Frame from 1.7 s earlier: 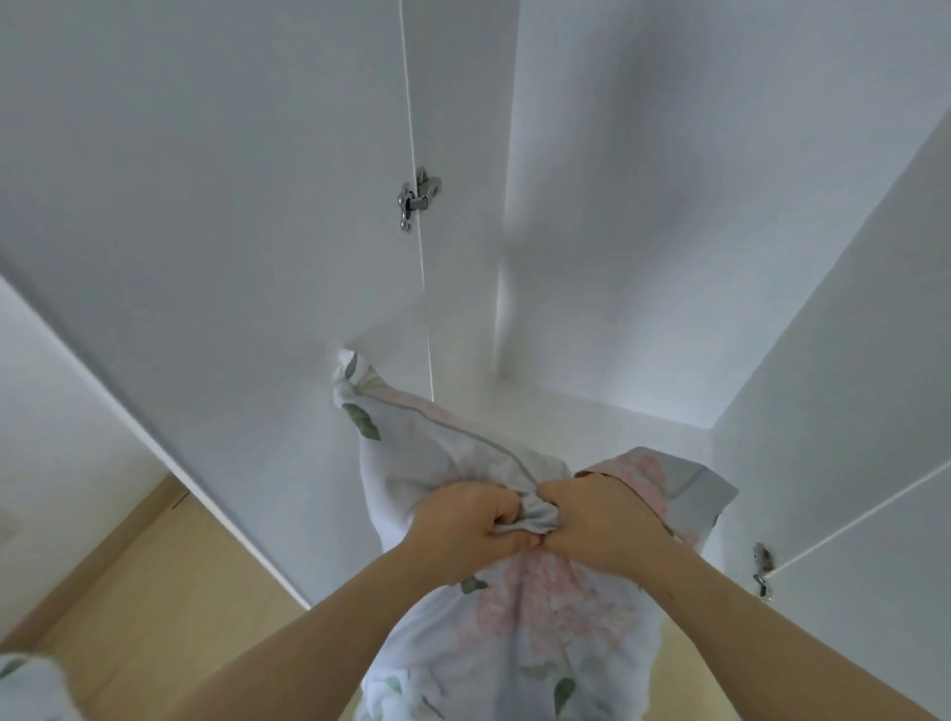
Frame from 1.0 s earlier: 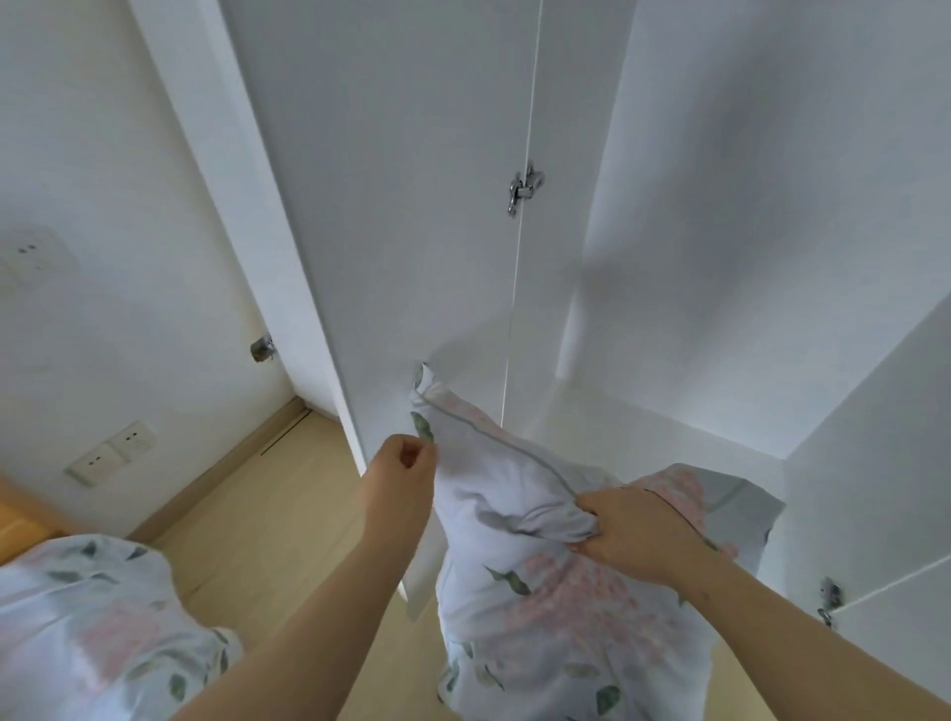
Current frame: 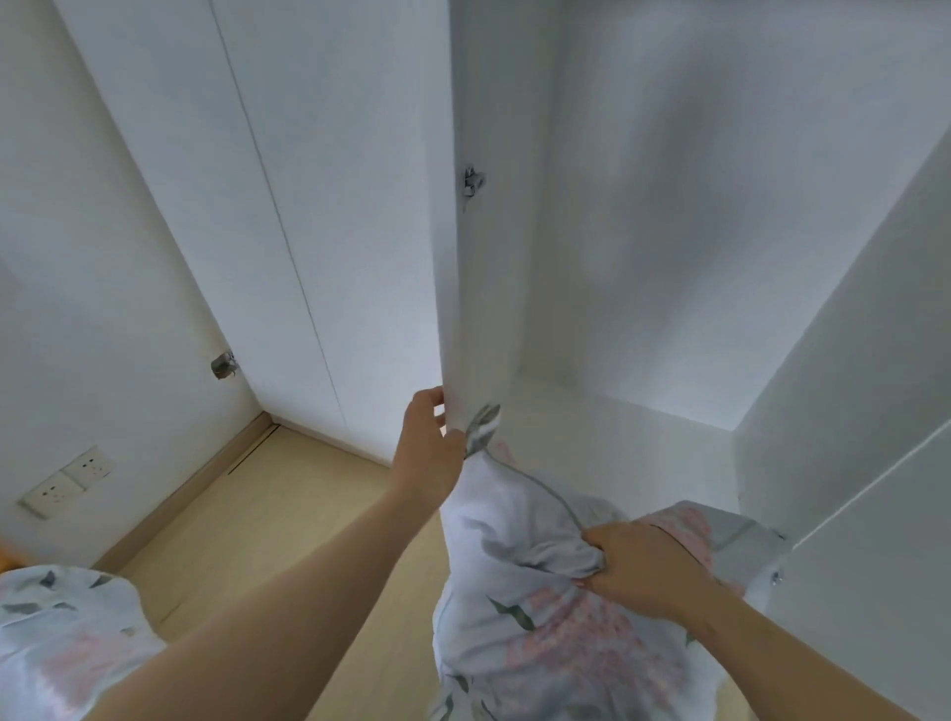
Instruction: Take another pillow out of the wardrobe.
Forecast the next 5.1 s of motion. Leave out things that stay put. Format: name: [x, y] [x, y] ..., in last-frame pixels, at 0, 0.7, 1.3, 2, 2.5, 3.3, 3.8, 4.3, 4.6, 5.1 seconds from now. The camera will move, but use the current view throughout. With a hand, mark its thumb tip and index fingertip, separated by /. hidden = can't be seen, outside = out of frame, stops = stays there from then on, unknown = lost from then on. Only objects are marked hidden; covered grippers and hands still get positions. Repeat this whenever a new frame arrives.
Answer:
white floral pillow: [572, 610] [767, 585] [769, 536] [741, 527] [778, 551] [946, 660] [825, 597] [642, 488] [566, 444] [544, 398]
white wardrobe door: [450, 245] [587, 195] [603, 195] [591, 168] stops
white wardrobe door: [884, 572] [884, 572] [884, 572] [884, 572] [884, 572] outside outside outside outside outside
left hand: [446, 435]/[450, 393] [713, 344]/[662, 290] [700, 346]/[672, 272] [744, 499]/[744, 456] [819, 495]/[785, 485] outside [903, 543]/[852, 505] [705, 456]/[662, 429] [613, 396]/[583, 386] [592, 351]/[561, 339]
right hand: [562, 562]/[597, 574] [755, 554]/[795, 564] [762, 512]/[798, 518] [737, 478]/[757, 498] [810, 496]/[866, 511] outside outside outside [726, 320]/[757, 289] [700, 252]/[774, 215]

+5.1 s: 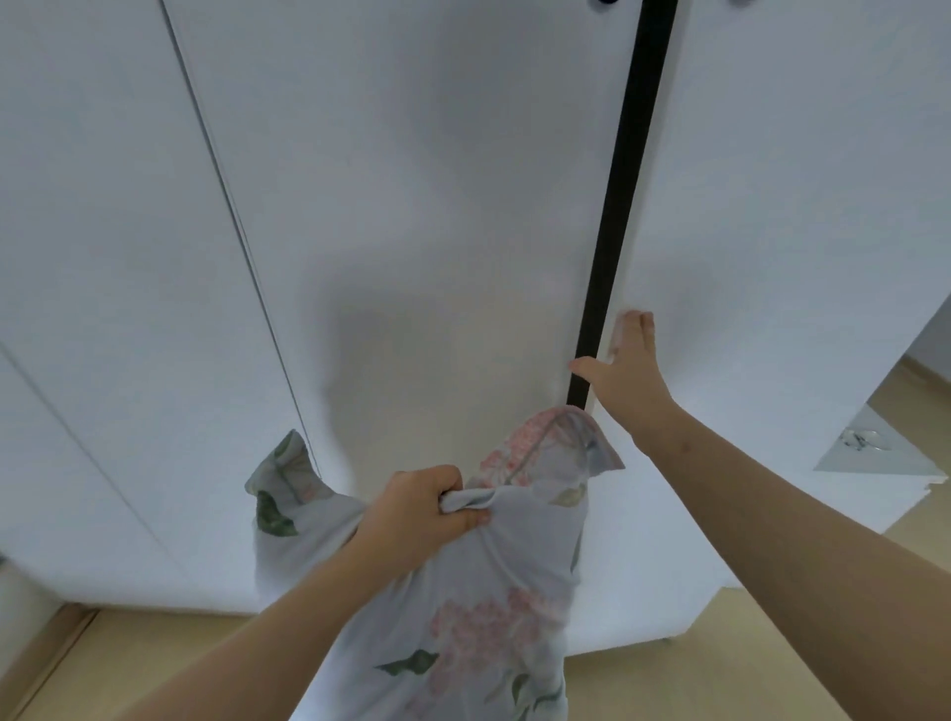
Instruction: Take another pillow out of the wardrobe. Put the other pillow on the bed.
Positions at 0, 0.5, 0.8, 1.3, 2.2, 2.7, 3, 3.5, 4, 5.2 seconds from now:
white floral pillow: [438, 595] [458, 561] [458, 561] [449, 555] [562, 640] [665, 701] outside outside outside hidden
white wardrobe door: [773, 275] [739, 271] [732, 268] [745, 311] [745, 311] [745, 311] [745, 311] [745, 311] hidden hidden
left hand: [484, 500]/[443, 505] [490, 482]/[451, 485] [487, 482]/[449, 487] [475, 459]/[439, 469] [585, 510]/[576, 494] [774, 615]/[772, 610] outside/[895, 616] outside outside unknown
right hand: [573, 358]/[632, 305] [557, 338]/[612, 288] [575, 346]/[607, 289] [608, 362]/[621, 306] [625, 618]/[667, 545] [772, 633]/[753, 603] outside/[926, 657] outside outside unknown

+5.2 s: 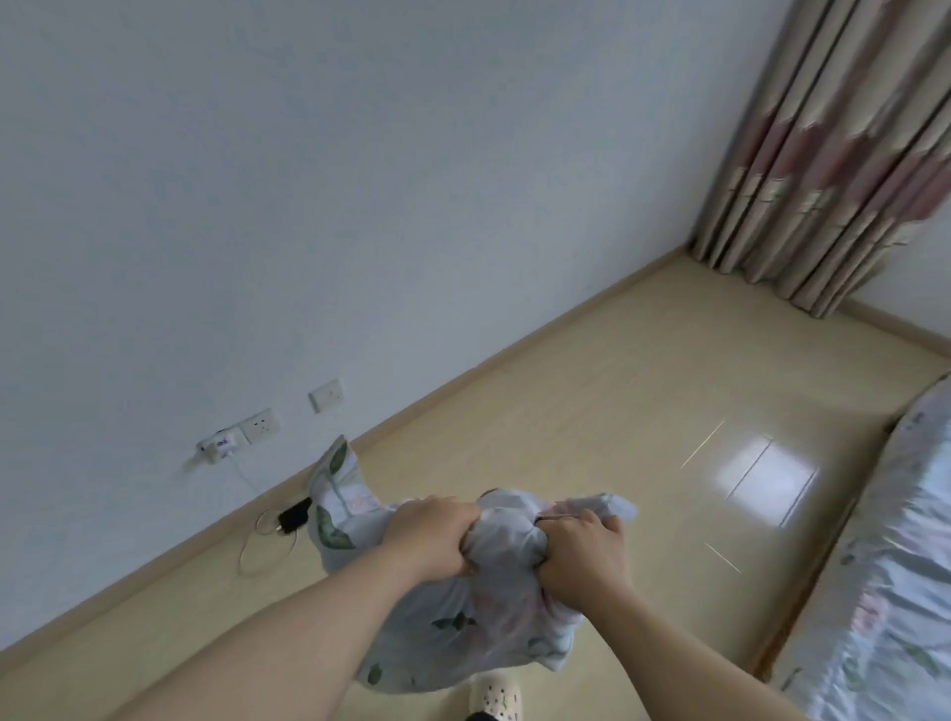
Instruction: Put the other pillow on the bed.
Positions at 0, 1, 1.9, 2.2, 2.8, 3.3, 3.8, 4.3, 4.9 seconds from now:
white floral pillow: [475, 587] [747, 295] [906, 222] [947, 211] outside outside outside outside outside
left hand: [481, 560]/[475, 528] [758, 277]/[758, 271] [917, 212]/[914, 207] outside outside outside outside outside outside
right hand: [546, 551]/[533, 535] [805, 285]/[797, 283] outside outside outside outside outside outside outside

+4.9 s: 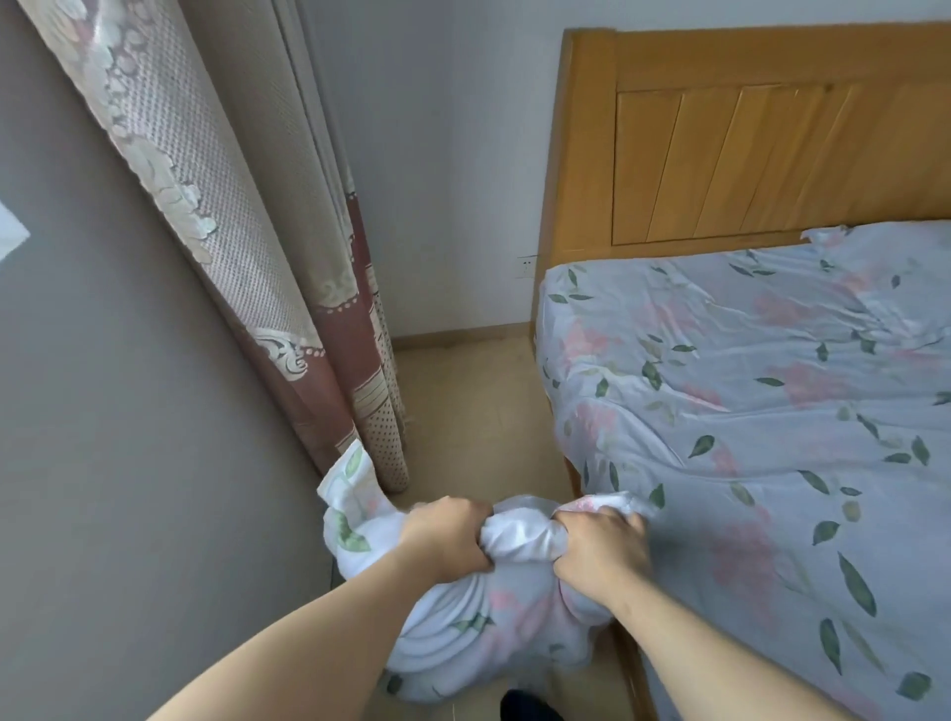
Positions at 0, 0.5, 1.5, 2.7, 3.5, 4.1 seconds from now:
white floral pillow: [490, 602] [523, 366] [565, 151] [629, 232] [575, 265] [559, 288]
left hand: [487, 555]/[478, 531] [518, 341]/[509, 330] [587, 104]/[584, 102] [631, 177]/[621, 187] [546, 225]/[518, 236] [488, 263]/[473, 276]
right hand: [568, 545]/[548, 517] [569, 327]/[559, 325] [624, 151]/[638, 148] [665, 226]/[640, 256] [578, 288]/[574, 296] [586, 291]/[600, 283]

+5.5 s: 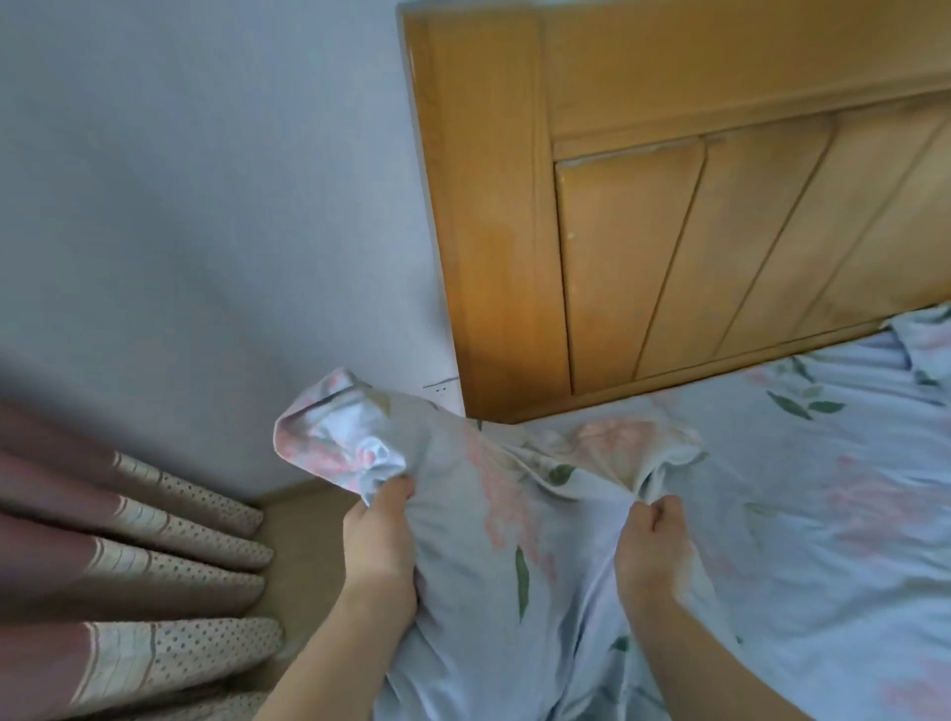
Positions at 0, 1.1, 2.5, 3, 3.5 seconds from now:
white floral pillow: [505, 557] [782, 449] [756, 485] [741, 496] [733, 502]
left hand: [414, 478]/[426, 482] [680, 432]/[680, 434] [617, 485]/[616, 495] [552, 482]/[553, 462] [592, 532]/[583, 528]
right hand: [651, 510]/[650, 530] [912, 417]/[914, 404] [734, 607]/[729, 630] [694, 659]/[697, 664] [717, 715]/outside

